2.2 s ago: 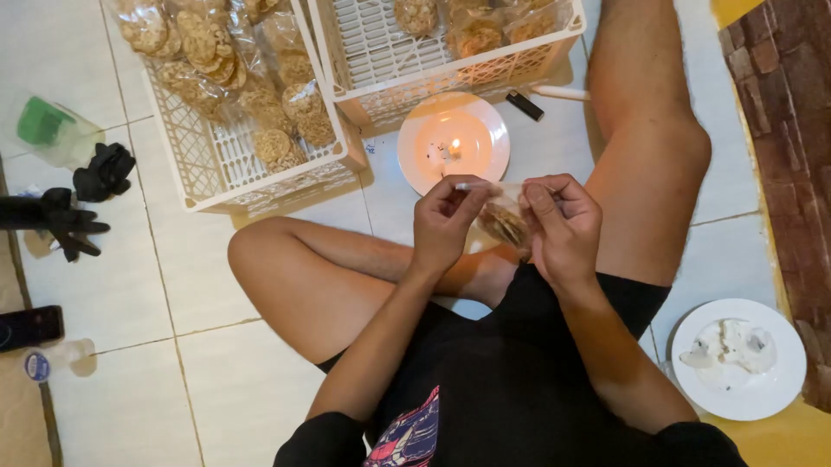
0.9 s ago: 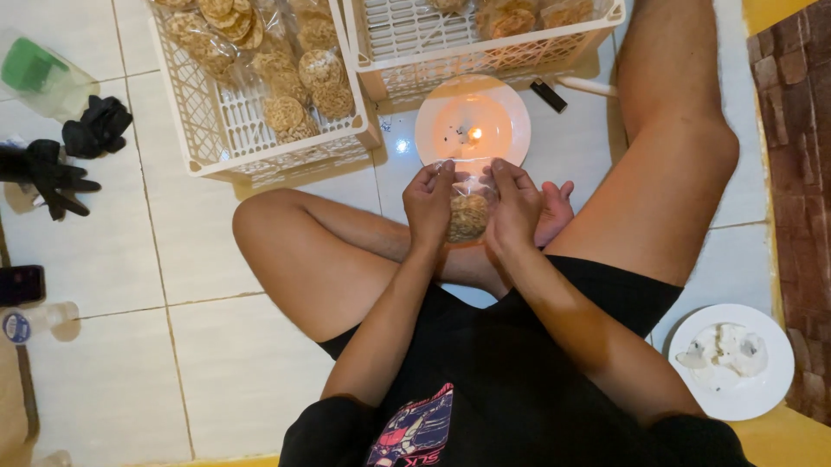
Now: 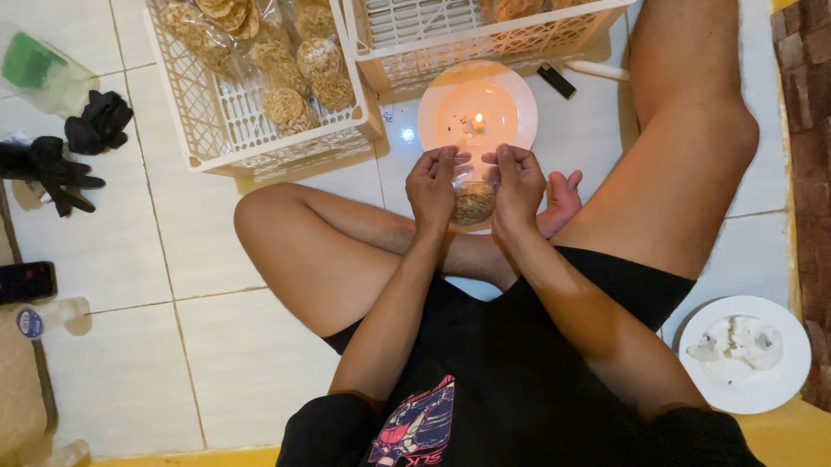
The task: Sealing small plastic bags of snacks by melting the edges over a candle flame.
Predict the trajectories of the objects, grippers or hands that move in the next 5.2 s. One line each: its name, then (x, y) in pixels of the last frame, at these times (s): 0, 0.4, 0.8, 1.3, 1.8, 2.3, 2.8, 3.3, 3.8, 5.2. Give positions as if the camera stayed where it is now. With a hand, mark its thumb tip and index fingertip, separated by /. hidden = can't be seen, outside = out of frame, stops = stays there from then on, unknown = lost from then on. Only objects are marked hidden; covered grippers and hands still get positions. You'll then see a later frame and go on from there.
right hand: (506, 148)/(504, 151) (498, 149)/(493, 153) (484, 152)/(484, 153) (496, 150)/(491, 151) (497, 145)/(492, 148) (499, 146)/(498, 151) (497, 149)/(498, 151) (481, 142)/(482, 147) (481, 134)/(481, 140) (481, 133)/(480, 142)

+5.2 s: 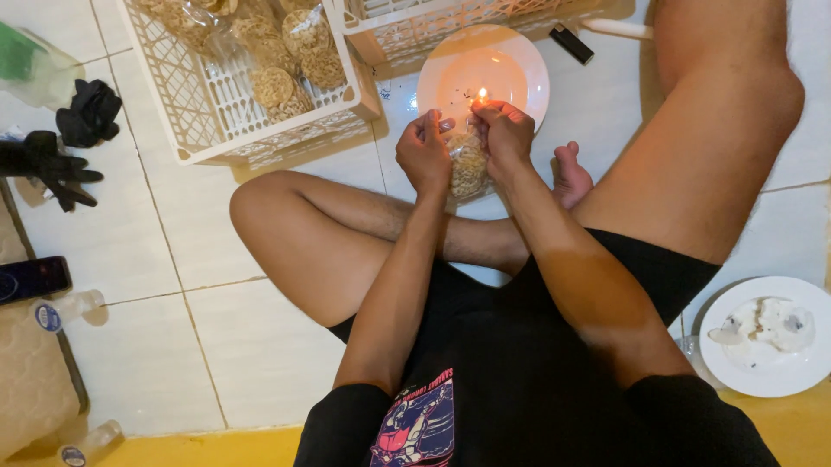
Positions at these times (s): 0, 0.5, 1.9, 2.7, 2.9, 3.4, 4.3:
small clear plastic bag of snacks: (466, 162) (472, 161) (514, 151) (513, 151) (506, 151) (486, 153) (466, 152)
left hand: (431, 114)/(438, 116) (437, 110)/(443, 112) (494, 96)/(499, 106) (501, 99)/(500, 105) (491, 100)/(493, 105) (461, 101)/(463, 108) (431, 107)/(440, 109)
right hand: (480, 103)/(480, 114) (489, 104)/(488, 113) (542, 93)/(541, 101) (545, 94)/(546, 101) (536, 94)/(536, 101) (514, 95)/(516, 105) (484, 97)/(485, 105)

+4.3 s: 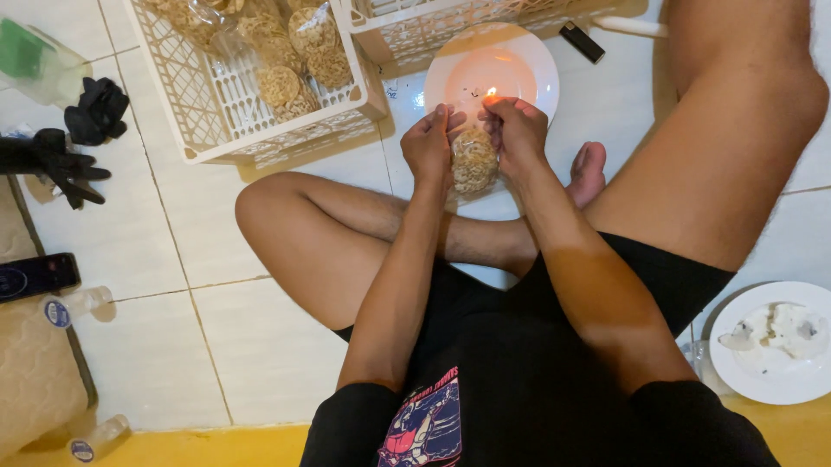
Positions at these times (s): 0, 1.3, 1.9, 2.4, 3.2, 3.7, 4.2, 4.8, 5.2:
small clear plastic bag of snacks: (473, 154) (503, 152) (469, 186) (464, 172) (467, 170) stops
left hand: (437, 109)/(447, 112) (485, 103)/(487, 111) (459, 142)/(461, 137) (463, 142)/(460, 134) (452, 130)/(456, 131) (452, 129)/(459, 128) (456, 134)/(465, 137) (464, 135)/(462, 121) (465, 137)/(464, 124)
right hand: (492, 99)/(493, 107) (535, 96)/(535, 105) (495, 149)/(498, 136) (494, 142)/(497, 123) (501, 133)/(492, 131) (492, 136)/(492, 131) (494, 137)/(498, 137) (492, 140)/(500, 129) (492, 138)/(495, 136)

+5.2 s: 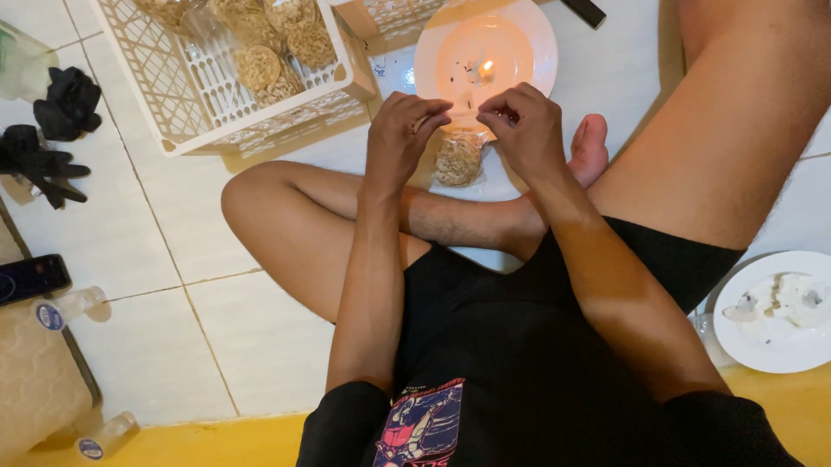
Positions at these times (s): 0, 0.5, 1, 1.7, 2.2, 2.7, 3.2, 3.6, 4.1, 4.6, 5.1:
left hand: (451, 119)/(449, 104) (447, 117)/(445, 115) (457, 122)/(447, 124) (443, 115)/(442, 114) (441, 109)/(437, 97) (449, 110)/(444, 106) (440, 106)/(444, 106) (449, 101)/(454, 97) (441, 101)/(449, 100) (466, 108)/(458, 109) (451, 110)/(448, 104)
right hand: (482, 119)/(484, 115) (479, 125)/(493, 107) (464, 120)/(471, 119) (486, 114)/(496, 114) (484, 115)/(489, 108) (486, 109)/(487, 108) (489, 113)/(494, 111) (491, 106)/(495, 110) (494, 103)/(493, 107) (468, 108)/(473, 104) (481, 106)/(484, 107)

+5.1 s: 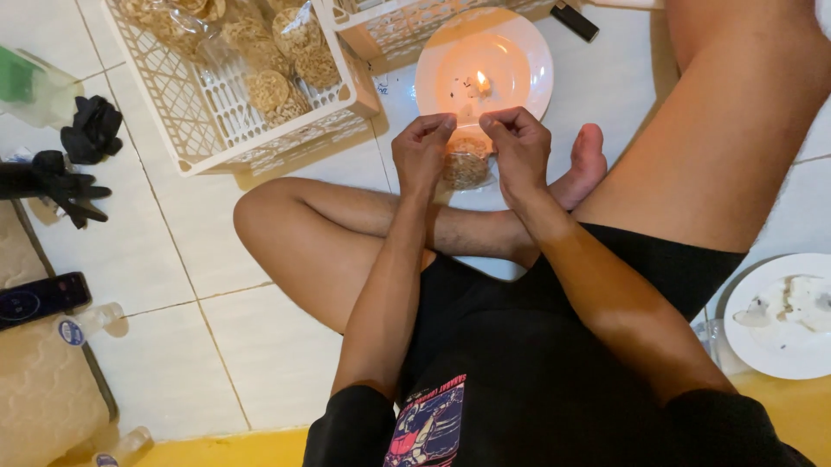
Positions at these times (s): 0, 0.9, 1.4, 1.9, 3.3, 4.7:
left hand: (454, 123)/(450, 117) (444, 121)/(447, 120) (430, 116)/(435, 115) (429, 114)/(432, 109) (448, 109)/(450, 113) (432, 110)/(444, 116)
right hand: (482, 118)/(484, 118) (475, 122)/(480, 119) (489, 118)/(488, 117) (473, 124)/(475, 122) (488, 108)/(488, 109) (479, 97)/(479, 107)

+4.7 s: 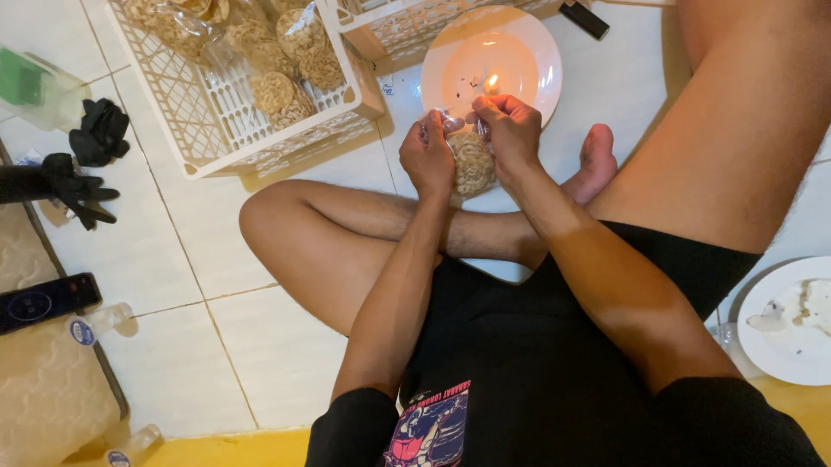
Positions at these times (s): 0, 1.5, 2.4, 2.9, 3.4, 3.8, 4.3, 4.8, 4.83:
small clear plastic bag of snacks: (471, 158) (477, 155) (488, 154) (497, 152) (503, 152) (509, 152) (517, 147) (524, 145) (525, 145)
left hand: (435, 112)/(447, 118) (442, 106)/(452, 120) (457, 105)/(465, 121) (468, 101)/(474, 121) (475, 101)/(480, 120) (483, 98)/(488, 112) (493, 95)/(496, 101) (504, 91)/(506, 98) (504, 90)/(507, 97)
right hand: (482, 99)/(482, 109) (492, 97)/(492, 106) (507, 94)/(506, 102) (517, 90)/(515, 98) (526, 92)/(522, 101) (532, 89)/(529, 97) (539, 87)/(536, 93) (549, 85)/(544, 92) (550, 85)/(545, 91)

